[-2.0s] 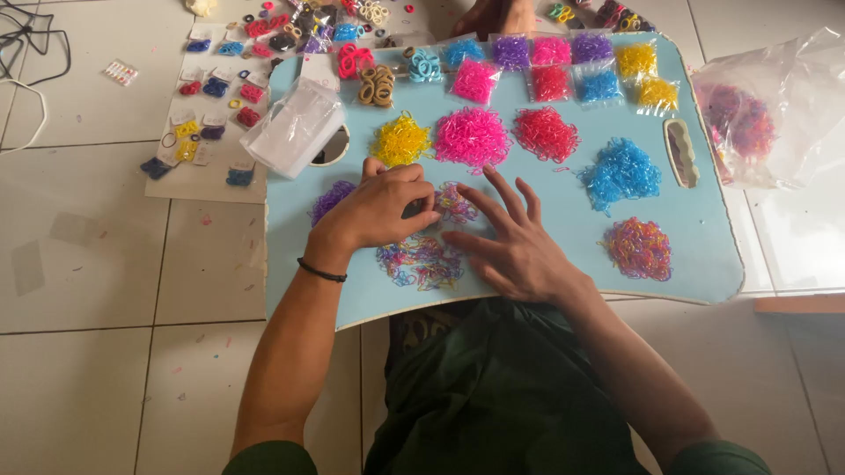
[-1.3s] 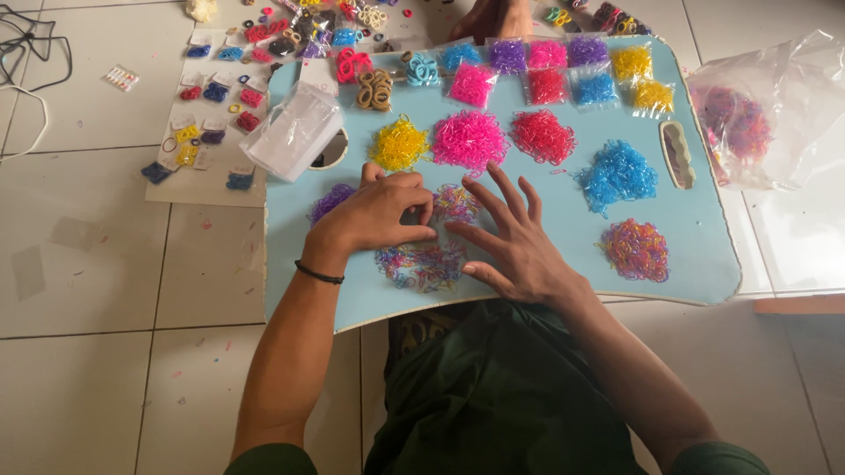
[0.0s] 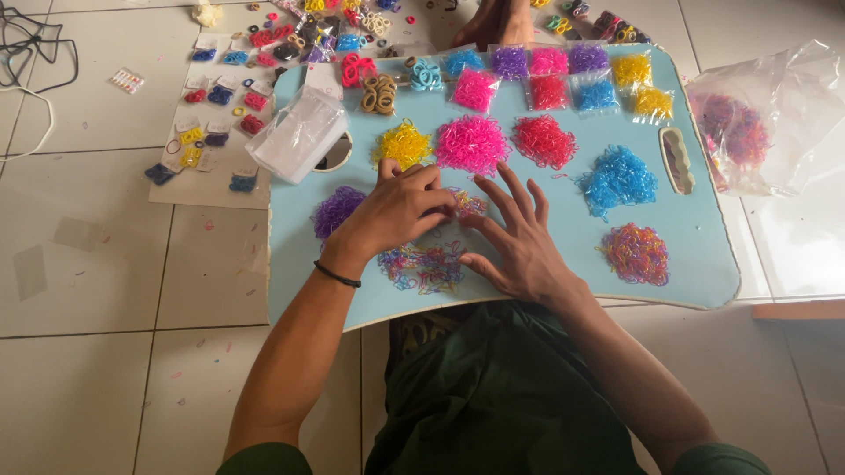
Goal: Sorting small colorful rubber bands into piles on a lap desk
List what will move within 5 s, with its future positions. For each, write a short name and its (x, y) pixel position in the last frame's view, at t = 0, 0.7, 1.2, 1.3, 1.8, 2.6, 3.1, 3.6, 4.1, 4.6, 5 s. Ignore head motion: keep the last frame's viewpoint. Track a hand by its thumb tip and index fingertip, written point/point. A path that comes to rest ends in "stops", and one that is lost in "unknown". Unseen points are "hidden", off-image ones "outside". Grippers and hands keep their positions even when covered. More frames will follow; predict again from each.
left hand: (443, 216)/(447, 211) (441, 217)/(446, 207) (481, 229)/(483, 223) (480, 224)/(482, 220) (447, 221)/(448, 213) (456, 224)/(448, 216) (445, 234)/(439, 223) (451, 232)/(444, 221) (440, 243)/(434, 222) (435, 238)/(432, 222) (442, 245)/(434, 227)
right hand: (454, 261)/(462, 223) (456, 259)/(465, 222) (515, 216)/(512, 211) (516, 217)/(511, 213) (496, 249)/(472, 252) (493, 263)/(464, 267) (492, 262)/(454, 256) (486, 259)/(455, 245) (484, 262)/(448, 256) (485, 256)/(453, 247) (496, 243)/(480, 238)

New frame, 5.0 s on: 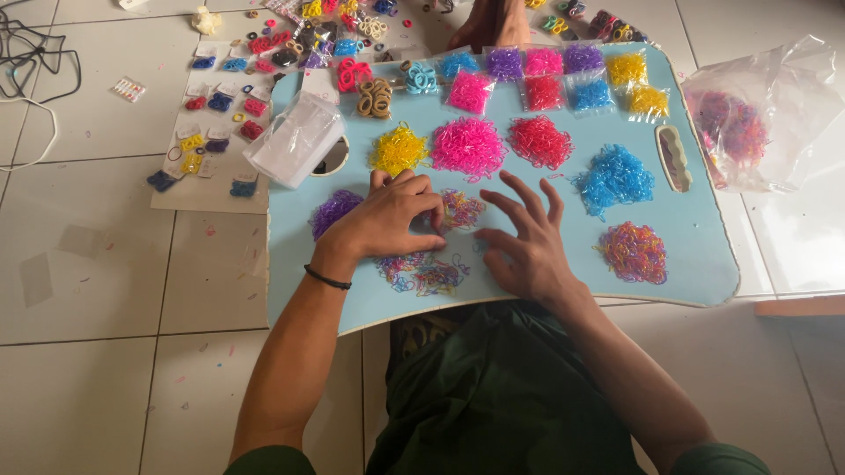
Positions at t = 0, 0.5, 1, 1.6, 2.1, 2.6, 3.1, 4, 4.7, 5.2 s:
left hand: (440, 246)/(431, 228) (454, 203)/(445, 200) (441, 217)/(440, 196) (443, 224)/(446, 191) (446, 156)/(438, 160) (480, 219)/(469, 182) (467, 191)/(464, 170) (451, 176)/(461, 160) (463, 196)/(469, 193) (474, 185)/(472, 183)
right hand: (493, 243)/(477, 239) (478, 225)/(471, 209) (469, 206)/(463, 182) (462, 216)/(452, 166) (470, 197)/(463, 171) (484, 207)/(465, 190) (508, 107)/(516, 111) (513, 244)/(503, 236) (483, 192)/(481, 187) (485, 187)/(485, 181)

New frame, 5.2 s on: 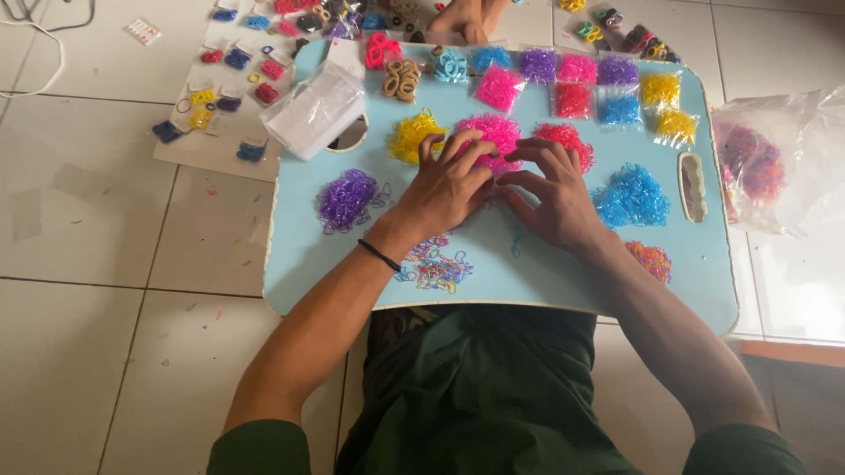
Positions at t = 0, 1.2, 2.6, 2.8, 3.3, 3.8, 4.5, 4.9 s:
left hand: (487, 184)/(486, 182) (497, 186)/(494, 184) (447, 153)/(460, 152) (443, 140)/(451, 137) (426, 126)/(432, 125) (430, 134)/(438, 132) (431, 136)/(438, 137) (456, 176)/(458, 164)
right hand: (498, 188)/(500, 182) (505, 192)/(506, 184) (485, 254)/(476, 250) (487, 226)/(470, 209) (465, 207)/(443, 188) (471, 230)/(462, 221) (466, 269)/(445, 263) (471, 263)/(452, 262)

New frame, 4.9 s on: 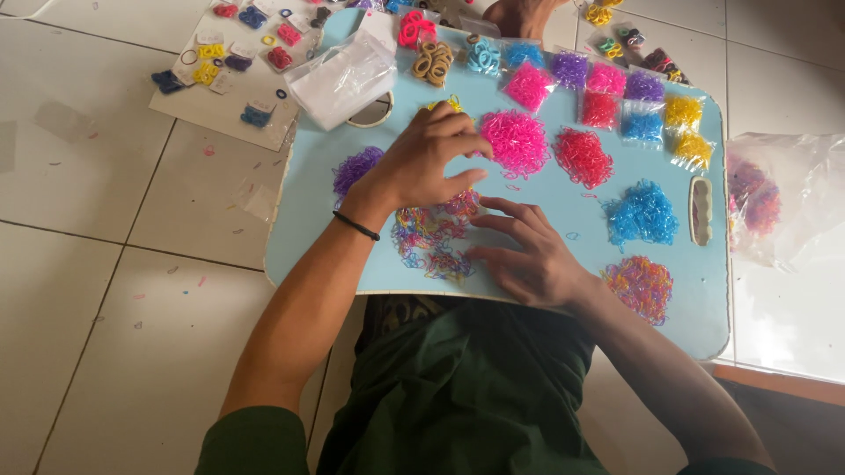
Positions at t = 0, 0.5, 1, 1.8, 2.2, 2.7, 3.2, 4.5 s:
left hand: (483, 171)/(486, 158) (464, 223)/(511, 184) (466, 218)/(505, 173) (465, 220)/(508, 179) (470, 226)/(513, 183) (471, 225)/(513, 183) (471, 221)/(507, 177) (472, 224)/(505, 180)
right hand: (490, 259)/(470, 256) (498, 245)/(482, 241) (489, 248)/(472, 238) (499, 244)/(484, 241) (504, 244)/(492, 243) (508, 244)/(492, 246) (516, 243)/(495, 246) (529, 248)/(527, 229)

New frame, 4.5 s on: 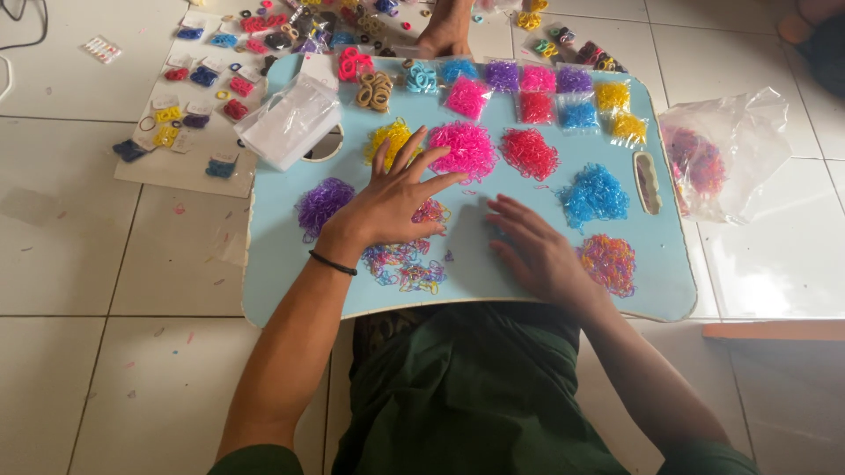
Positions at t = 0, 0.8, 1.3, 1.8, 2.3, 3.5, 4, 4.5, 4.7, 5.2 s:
small bunch of multicolored rubber bands: (430, 214) (430, 214) (430, 214) (430, 214) (430, 214) (416, 216) (475, 243) (452, 238) (443, 235) (464, 257)
small bunch of blue rubber bands: hidden hidden (564, 216) (577, 207) (575, 202) hidden hidden hidden hidden hidden
left hand: (437, 229)/(459, 182) (437, 232)/(460, 183) (437, 232)/(461, 183) (438, 236)/(461, 185) (437, 234)/(459, 185) (415, 169)/(442, 160) (410, 167)/(437, 159) (410, 160)/(432, 150) stops
right hand: (490, 242)/(485, 224) (543, 205)/(524, 195) (578, 189)/(563, 178) (589, 169)/(573, 167) (590, 177)/(572, 190) (445, 234)/(430, 215) (531, 230)/(517, 217) (425, 244)/(410, 208) (460, 246)/(442, 226) (481, 271)/(464, 239)

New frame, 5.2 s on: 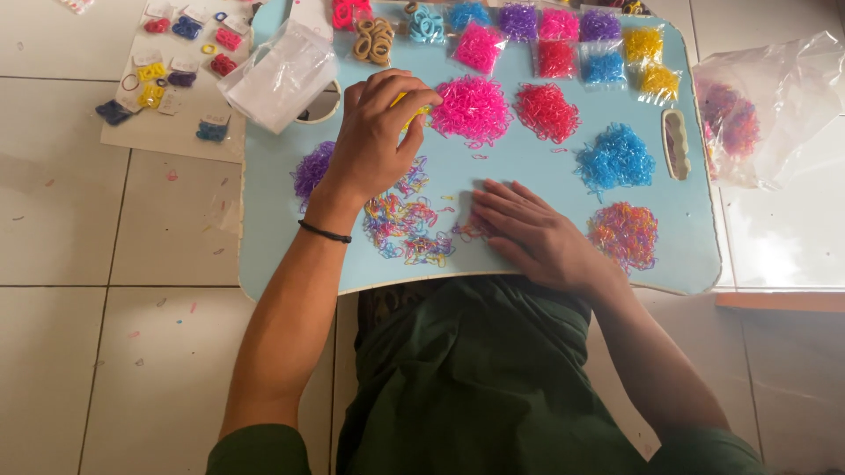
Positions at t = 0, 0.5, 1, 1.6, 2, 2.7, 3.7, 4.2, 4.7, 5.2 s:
small bunch of multicolored rubber bands: (474, 227) (471, 232) (504, 231) (542, 229) (565, 228) (565, 228) (565, 228) (589, 233) (603, 218) (630, 212)
right hand: (493, 243)/(474, 208) (472, 241)/(463, 191) (494, 237)/(487, 211) (477, 247)/(465, 225) (651, 197)/(641, 192) (524, 228)/(523, 215) (608, 195)/(586, 189) (631, 225)/(627, 203) (533, 244)/(525, 230) (601, 244)/(593, 235)

